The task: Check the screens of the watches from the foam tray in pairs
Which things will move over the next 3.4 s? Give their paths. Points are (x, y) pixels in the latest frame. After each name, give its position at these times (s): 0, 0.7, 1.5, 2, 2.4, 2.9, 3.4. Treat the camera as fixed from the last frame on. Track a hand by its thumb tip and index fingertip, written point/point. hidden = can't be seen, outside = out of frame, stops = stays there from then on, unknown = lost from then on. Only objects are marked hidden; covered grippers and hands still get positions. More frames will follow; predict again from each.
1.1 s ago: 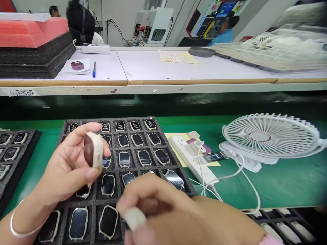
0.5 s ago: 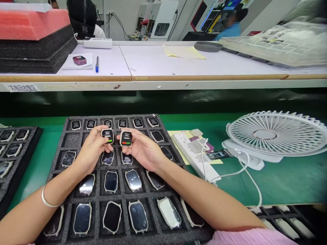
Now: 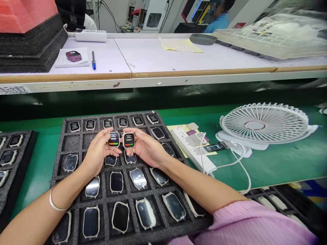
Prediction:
smartwatch with light metal case: (129, 140) (123, 143) (125, 141) (126, 141) (126, 141) (130, 142) (130, 142)
left hand: (111, 134)/(113, 129) (110, 140)/(109, 128) (118, 151)/(111, 132) (118, 151)/(112, 132) (119, 149)/(112, 132) (117, 148)/(115, 131) (116, 150)/(115, 131)
right hand: (133, 132)/(124, 131) (127, 134)/(120, 133) (127, 150)/(121, 133) (127, 148)/(122, 132) (126, 148)/(121, 132) (127, 147)/(124, 133) (127, 149)/(124, 133)

